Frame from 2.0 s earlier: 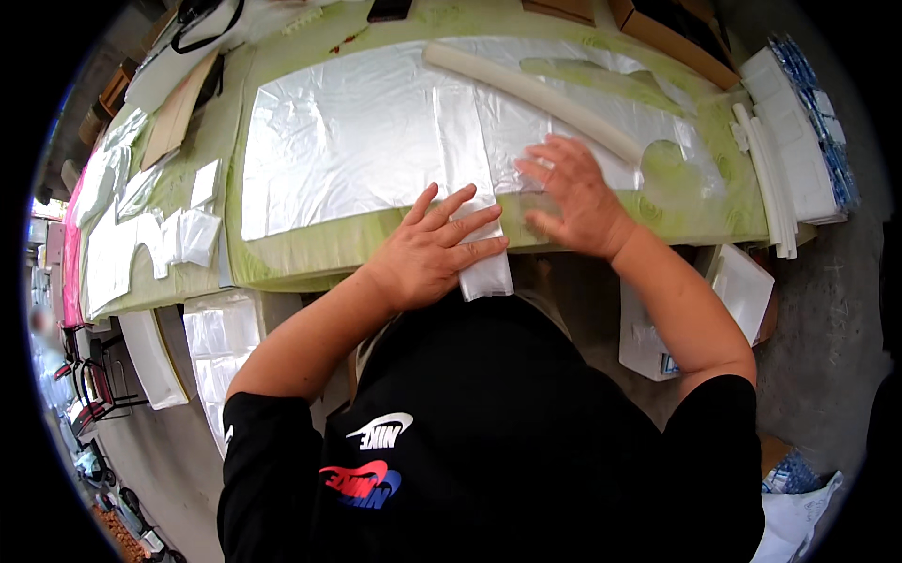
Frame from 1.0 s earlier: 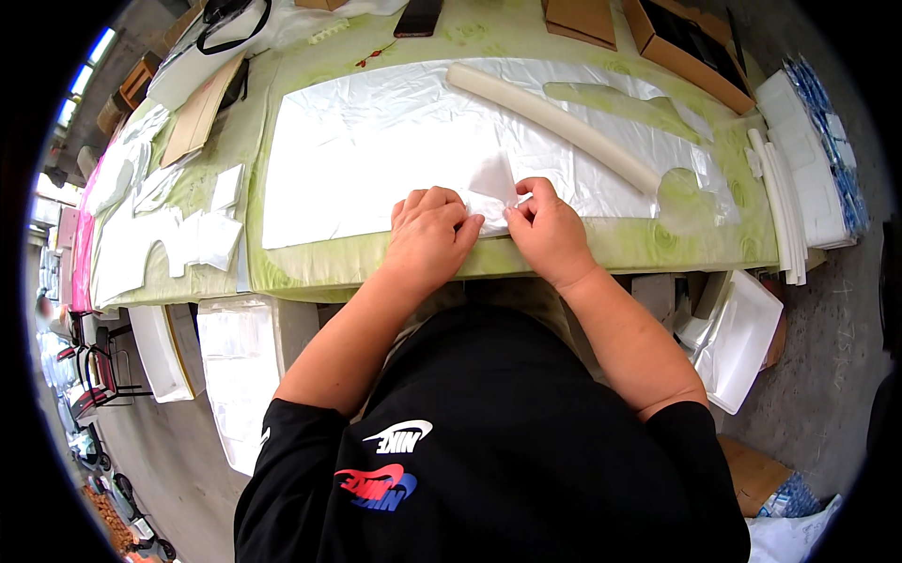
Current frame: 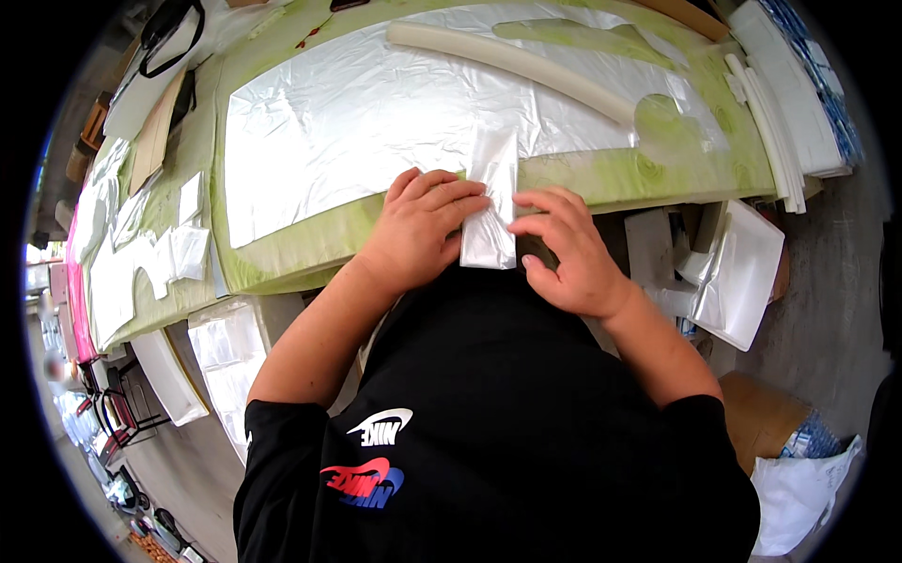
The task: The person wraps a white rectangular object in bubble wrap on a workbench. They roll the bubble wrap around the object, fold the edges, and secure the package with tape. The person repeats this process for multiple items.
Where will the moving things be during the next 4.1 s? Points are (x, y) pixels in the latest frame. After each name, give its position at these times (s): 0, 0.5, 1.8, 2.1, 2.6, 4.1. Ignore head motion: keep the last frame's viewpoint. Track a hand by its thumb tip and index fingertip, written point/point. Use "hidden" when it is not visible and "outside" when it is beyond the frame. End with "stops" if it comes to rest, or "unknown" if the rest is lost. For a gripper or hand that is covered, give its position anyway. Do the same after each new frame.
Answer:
folded translucent white plastic sheet: (490, 201) (495, 165) (488, 151) (487, 154) (503, 165) (490, 185)
left hand: (452, 231)/(484, 199) (467, 179)/(460, 179) (454, 248)/(444, 212) (479, 191)/(454, 131) (477, 180)/(478, 140) (459, 210)/(464, 193)
right hand: (530, 254)/(518, 227) (513, 181)/(522, 182) (500, 167)/(520, 115) (493, 185)/(517, 116) (495, 191)/(522, 110) (519, 194)/(518, 181)

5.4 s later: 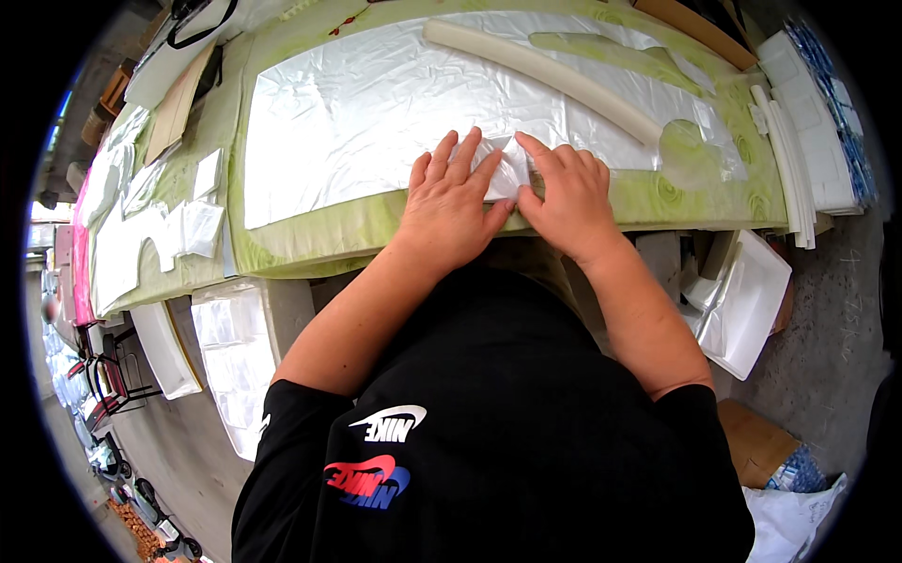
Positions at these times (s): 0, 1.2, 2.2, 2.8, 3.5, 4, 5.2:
folded translucent white plastic sheet: (503, 169) (396, 259) (222, 162) (208, 161) stops
long cream-colored tube: (552, 73) (552, 73) (552, 73) (541, 75) (542, 119) (515, 127) (515, 127)
translucent white plastic sheet with cutouts: (454, 106) (454, 106) (454, 106) (454, 106) (454, 106) (510, 109) (497, 92)
left hand: (503, 199)/(495, 151) (377, 249)/(384, 248) (231, 174)/(227, 157) (239, 167)/(207, 152) (556, 150)/(575, 101) (620, 156)/(611, 145) (639, 73)/(625, 73)
right hand: (529, 188)/(523, 149) (434, 222)/(425, 201) (431, 229)/(419, 220) (599, 122)/(603, 85) (559, 198)/(581, 150) (616, 232)/(622, 214) (631, 127)/(631, 82)

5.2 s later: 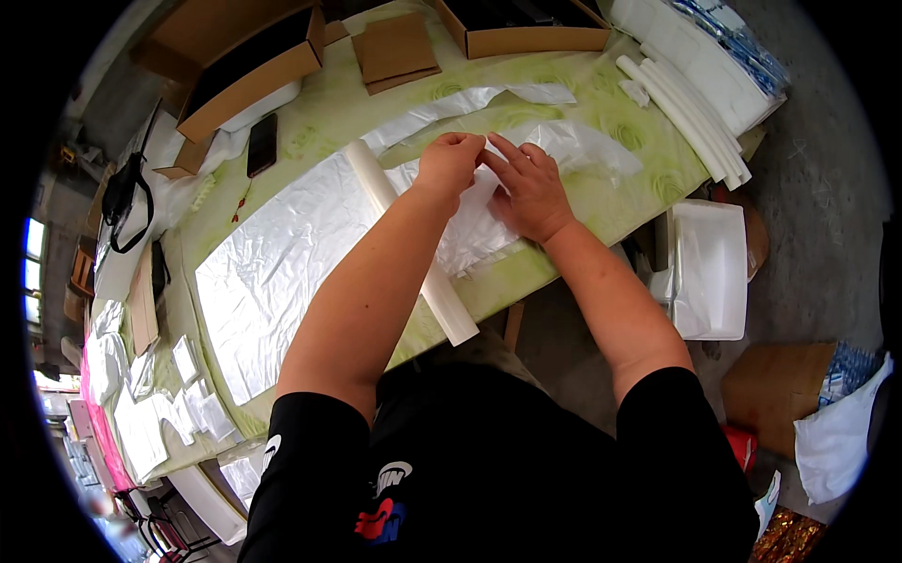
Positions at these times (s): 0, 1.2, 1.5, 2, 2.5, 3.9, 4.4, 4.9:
long cream-colored tube: (409, 239) (409, 239) (409, 239) (409, 239) (399, 245) (417, 233) (408, 234) (388, 258)
translucent white plastic sheet with cutouts: (395, 200) (400, 202) (404, 199) (384, 241) (397, 229) (413, 227) (416, 219) (390, 232)
left hand: (484, 138)/(477, 141) (520, 164)/(520, 151) (491, 156)/(478, 119) (280, 288)/(271, 273) (374, 261)/(356, 220) (378, 247)/(357, 204) (392, 252)/(370, 210) (392, 269)/(382, 242)
right hand: (505, 190)/(480, 152) (500, 195)/(502, 158) (514, 172)/(512, 148) (537, 154)/(541, 133) (451, 324)/(437, 306) (462, 351)/(453, 351) (431, 348)/(412, 318) (423, 270)/(411, 237)

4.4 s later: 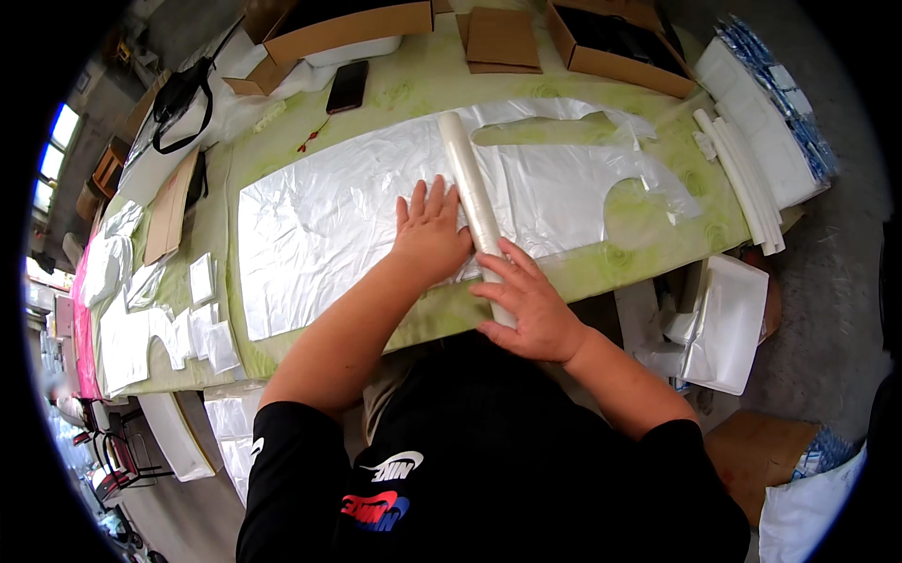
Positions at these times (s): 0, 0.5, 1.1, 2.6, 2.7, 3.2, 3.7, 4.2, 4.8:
long cream-colored tube: (478, 214) (447, 232) (434, 244) (366, 248) (356, 254) (276, 273) (251, 266) (412, 243) (454, 259)
translucent white plastic sheet with cutouts: (475, 204) (438, 210) (425, 217) (353, 223) (341, 225) (269, 252) (248, 246) (396, 216) (431, 227)
left hand: (459, 226)/(447, 181) (462, 242)/(457, 213) (437, 262)/(437, 225) (366, 256)/(380, 236) (351, 268)/(361, 249) (290, 273)/(270, 236) (258, 248)/(226, 219) (414, 209)/(382, 169) (383, 161)/(381, 152)
right hand: (485, 327)/(476, 293) (491, 250)/(489, 216) (608, 121)/(633, 107) (361, 324)/(348, 321) (358, 333)/(343, 332) (416, 350)/(405, 345) (434, 352)/(422, 343) (446, 346)/(441, 276) (498, 364)/(489, 301)

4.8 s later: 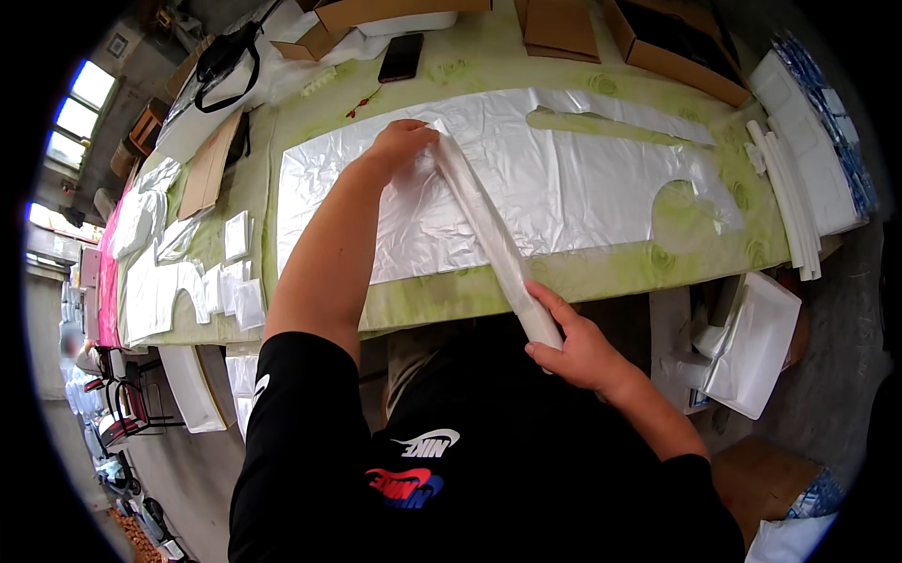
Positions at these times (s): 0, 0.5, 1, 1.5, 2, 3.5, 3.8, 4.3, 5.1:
long cream-colored tube: (496, 239) (533, 268) (618, 372) (520, 242) (577, 173) stops
translucent white plastic sheet with cutouts: (476, 204) (493, 214) (499, 223) (489, 242) (489, 244) (501, 278) (503, 279) (502, 206) (512, 256)
left hand: (432, 134)/(429, 126) (433, 133)/(428, 133) (450, 129)/(433, 102) (472, 327)/(514, 295) (468, 309)/(501, 264) (487, 298)/(493, 234) (493, 307)/(494, 263) (482, 259)/(470, 204) (508, 306)/(502, 240)
right hand: (530, 351)/(528, 285) (594, 400)/(597, 324) (648, 456)/(646, 417) (616, 294)/(612, 252) (584, 270)/(575, 228) (509, 286)/(507, 282) (507, 283)/(511, 276) (500, 230)/(514, 231) (523, 292)/(533, 259)

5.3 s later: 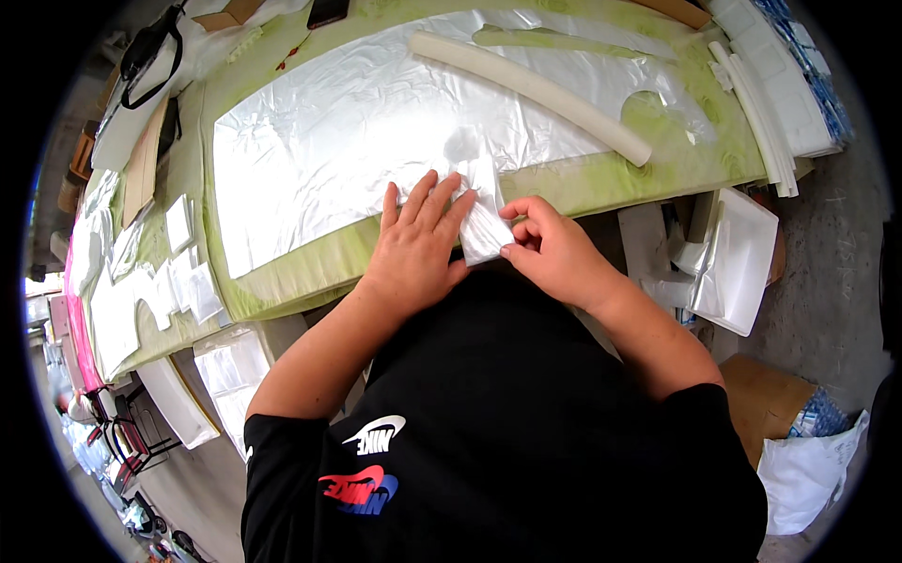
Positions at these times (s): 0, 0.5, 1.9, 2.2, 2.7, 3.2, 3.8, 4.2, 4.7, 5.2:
translucent white plastic sheet with cutouts: (479, 204) (480, 194) (477, 161) (469, 156) (434, 284) (248, 289) (214, 290) (218, 263) stops
left hand: (462, 258)/(467, 196) (447, 230)/(459, 192) (480, 194)/(467, 144) (462, 262)/(466, 232) (422, 260)/(432, 254) (236, 276)/(225, 263) (203, 283)/(201, 281) (213, 259)/(203, 258) (225, 244)/(209, 217) (225, 248)/(221, 227)
right hand: (510, 246)/(508, 214) (527, 212)/(496, 191) (483, 170)/(482, 138) (480, 168)/(481, 135) (442, 262)/(426, 233) (440, 238)/(429, 230) (431, 250)/(417, 247) stops

